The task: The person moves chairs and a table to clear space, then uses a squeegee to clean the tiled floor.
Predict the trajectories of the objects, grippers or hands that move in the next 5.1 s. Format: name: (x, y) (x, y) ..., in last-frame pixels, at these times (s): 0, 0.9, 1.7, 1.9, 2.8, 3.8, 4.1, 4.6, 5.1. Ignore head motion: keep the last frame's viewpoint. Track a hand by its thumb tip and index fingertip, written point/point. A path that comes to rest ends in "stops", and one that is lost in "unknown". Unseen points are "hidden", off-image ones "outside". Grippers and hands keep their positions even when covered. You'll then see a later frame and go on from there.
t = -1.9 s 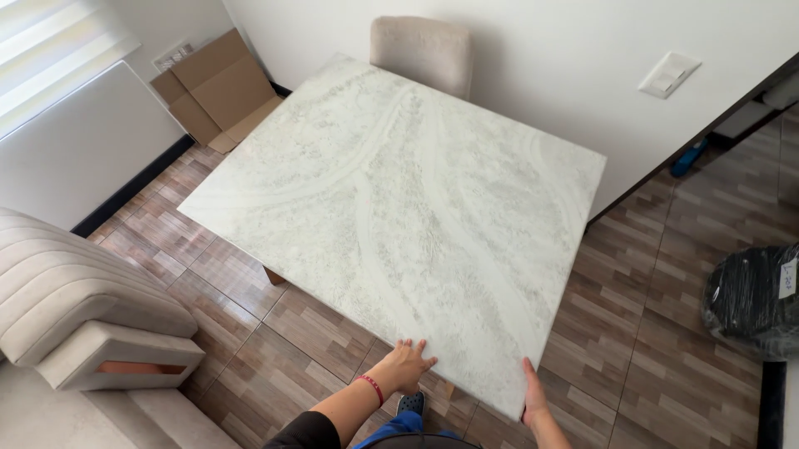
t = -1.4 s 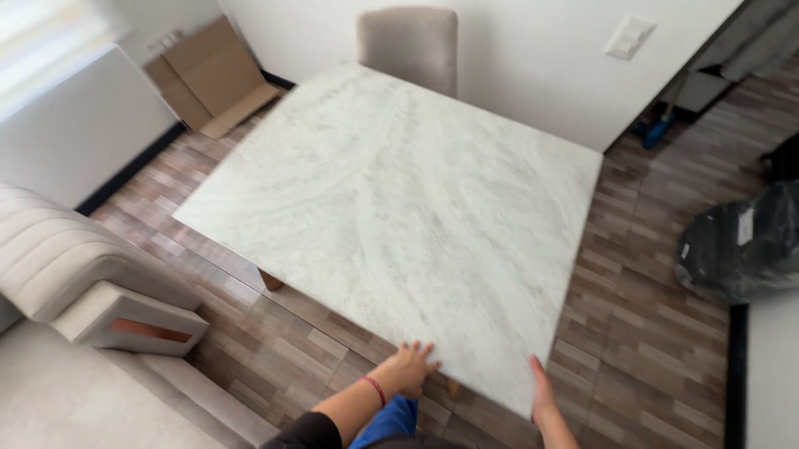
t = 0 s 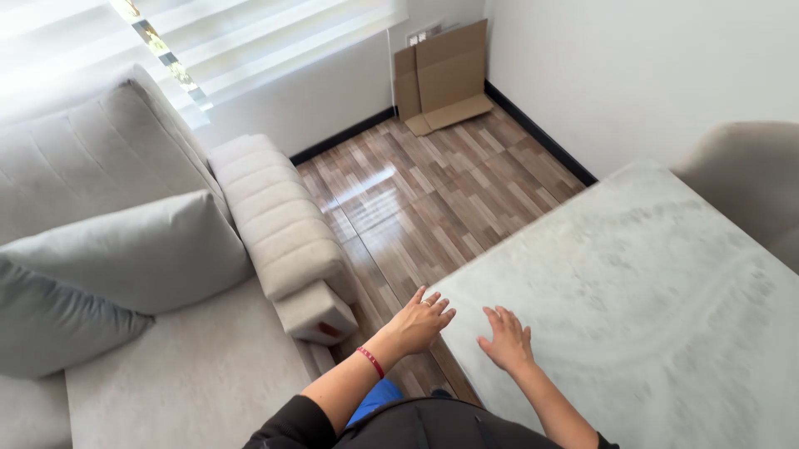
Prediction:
white marble-top table: (662, 337) (662, 337) (684, 330) (707, 331) (733, 308) (771, 304) (762, 314) (761, 359) (738, 413)
left hand: (434, 331)/(453, 308) (502, 237)/(524, 244) (551, 217)/(562, 240) (563, 223)/(557, 251) (552, 216)/(538, 234) (657, 212)/(639, 222) (650, 212)/(639, 226) (623, 231)/(611, 246) (634, 266)/(625, 284)
right hand: (480, 338)/(489, 309) (467, 275)/(501, 267) (476, 252)/(516, 270) (482, 246)/(518, 268) (502, 223)/(526, 247) (634, 174)/(631, 211) (639, 184)/(649, 206) (596, 201)/(612, 224) (593, 227)/(608, 253)

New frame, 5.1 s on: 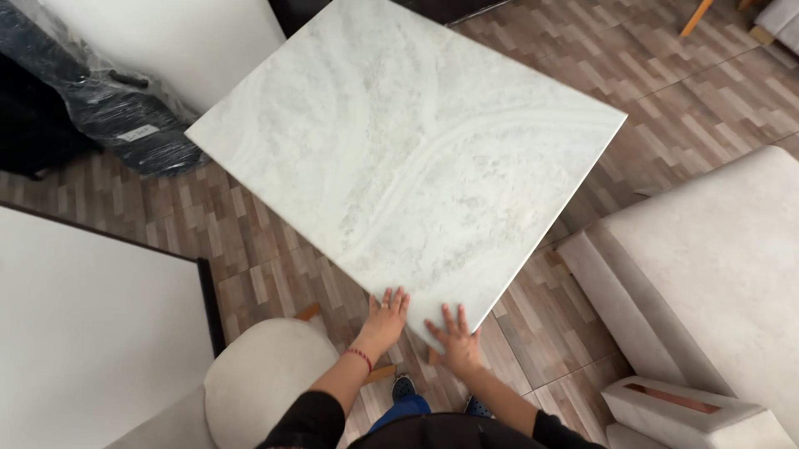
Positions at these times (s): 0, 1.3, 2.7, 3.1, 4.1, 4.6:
white marble-top table: (406, 143) (451, 50) outside outside outside outside
left hand: (395, 316)/(406, 294) (425, 152)/(442, 135) (528, 42)/(538, 25) (540, 26)/(549, 9) (509, 29)/(510, 15) (471, 74)/(452, 76)
right hand: (438, 357)/(425, 321) (538, 159)/(544, 120) (601, 20)/outside (609, 10)/outside (558, 3)/outside (449, 58)/(432, 65)

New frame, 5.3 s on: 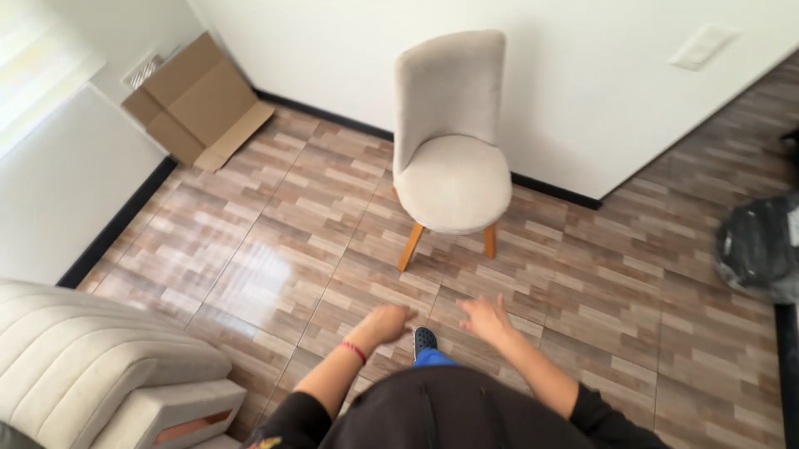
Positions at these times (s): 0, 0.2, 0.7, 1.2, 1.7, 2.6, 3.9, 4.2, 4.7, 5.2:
beige upholstered chair: (452, 150) (452, 150) (452, 150) (459, 122) (454, 152) (461, 173) (490, 242) (492, 360) outside outside
left hand: (409, 336)/(414, 319) (382, 271)/(384, 253) (341, 148)/(346, 135) (403, 75)/(408, 76) (442, 83)/(451, 90) (462, 116)/(501, 131) (600, 190)/(593, 199) (621, 318)/(608, 323) outside outside
right hand: (463, 330)/(459, 306) (431, 252)/(426, 233) (338, 110)/(339, 97) (397, 73)/(407, 61) (405, 86)/(447, 82) (423, 143)/(442, 163) (370, 211)/(385, 228) (341, 319)/(355, 333) outside outside

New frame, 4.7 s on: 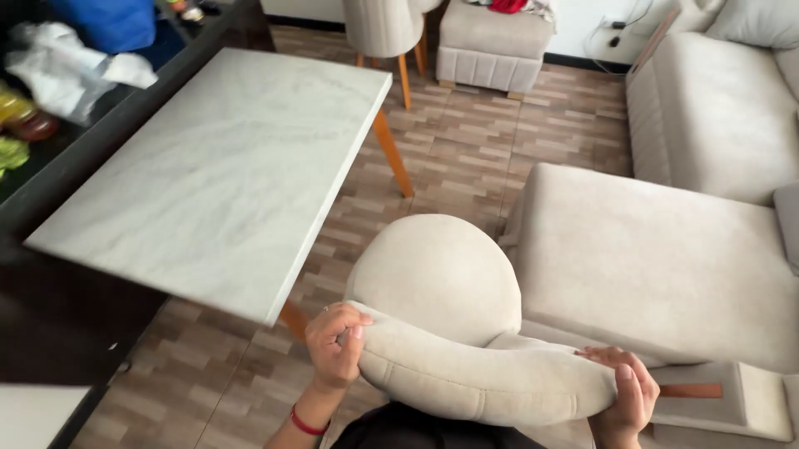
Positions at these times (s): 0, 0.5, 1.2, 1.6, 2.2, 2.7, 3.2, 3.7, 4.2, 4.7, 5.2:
beige upholstered chair: (447, 324) (466, 126) outside outside outside (366, 11) outside outside hidden hidden hidden
left hand: (358, 325)/(364, 323) (404, 136)/(406, 137) (431, 9)/(434, 15) outside (378, 20)/(384, 26) (354, 40)/(360, 44) (343, 14)/(344, 16) (381, 17)/(385, 18) (453, 64)/(458, 64) (408, 125)/(413, 125) (327, 309)/(332, 312)
right hand: (622, 363)/(591, 351) (599, 191)/(578, 196) (579, 34)/(565, 51) outside outside outside/(401, 3) outside (373, 14)/(372, 9) (438, 67)/(433, 64) (398, 137)/(397, 137) (316, 306)/(309, 315)

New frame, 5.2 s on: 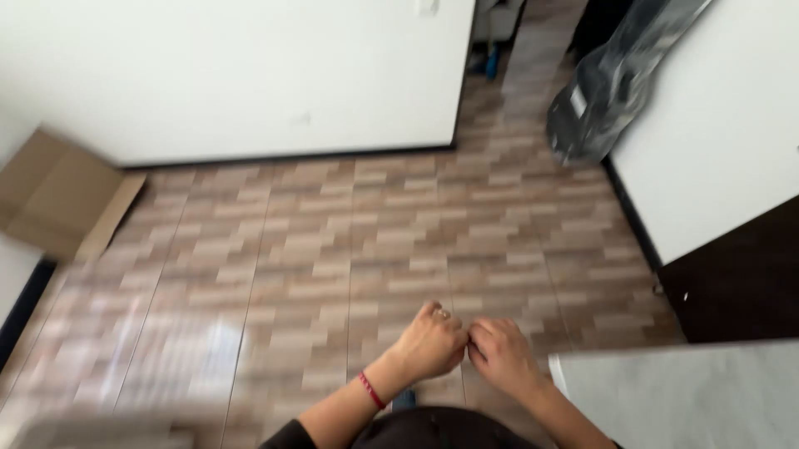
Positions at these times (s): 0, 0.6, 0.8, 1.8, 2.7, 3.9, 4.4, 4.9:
blue squeegee with wooden handle: (492, 52) (492, 52) (492, 52) (492, 52) (492, 52) outside outside outside
left hand: (459, 339)/(453, 337) (508, 145)/(503, 145) (514, 110)/(511, 112) outside outside outside outside outside
right hand: (470, 336)/(471, 324) (516, 145)/(518, 140) (522, 111)/(526, 107) outside outside outside outside outside

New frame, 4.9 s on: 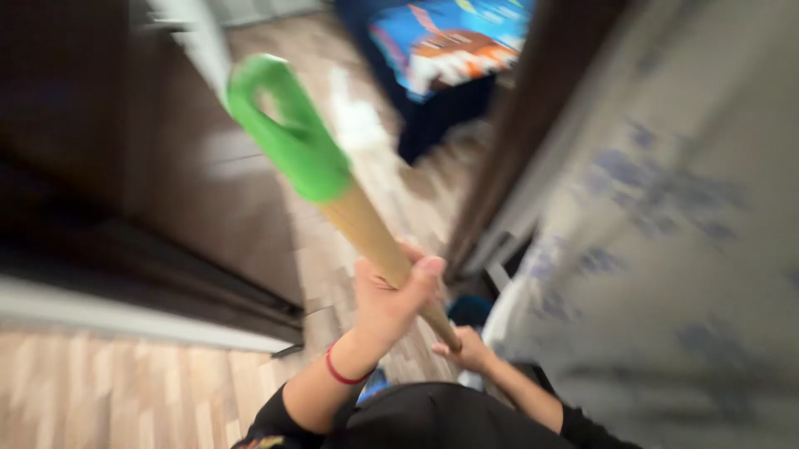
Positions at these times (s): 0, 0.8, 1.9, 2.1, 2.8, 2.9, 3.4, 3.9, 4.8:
blue squeegee with wooden handle: (412, 293) outside (159, 313) (149, 297) (128, 196) (131, 182) (137, 150) (118, 109) (56, 120)
left hand: (436, 262)/(430, 273) outside outside outside outside outside outside outside outside
right hand: (433, 350)/(448, 349) outside outside outside outside outside outside outside outside

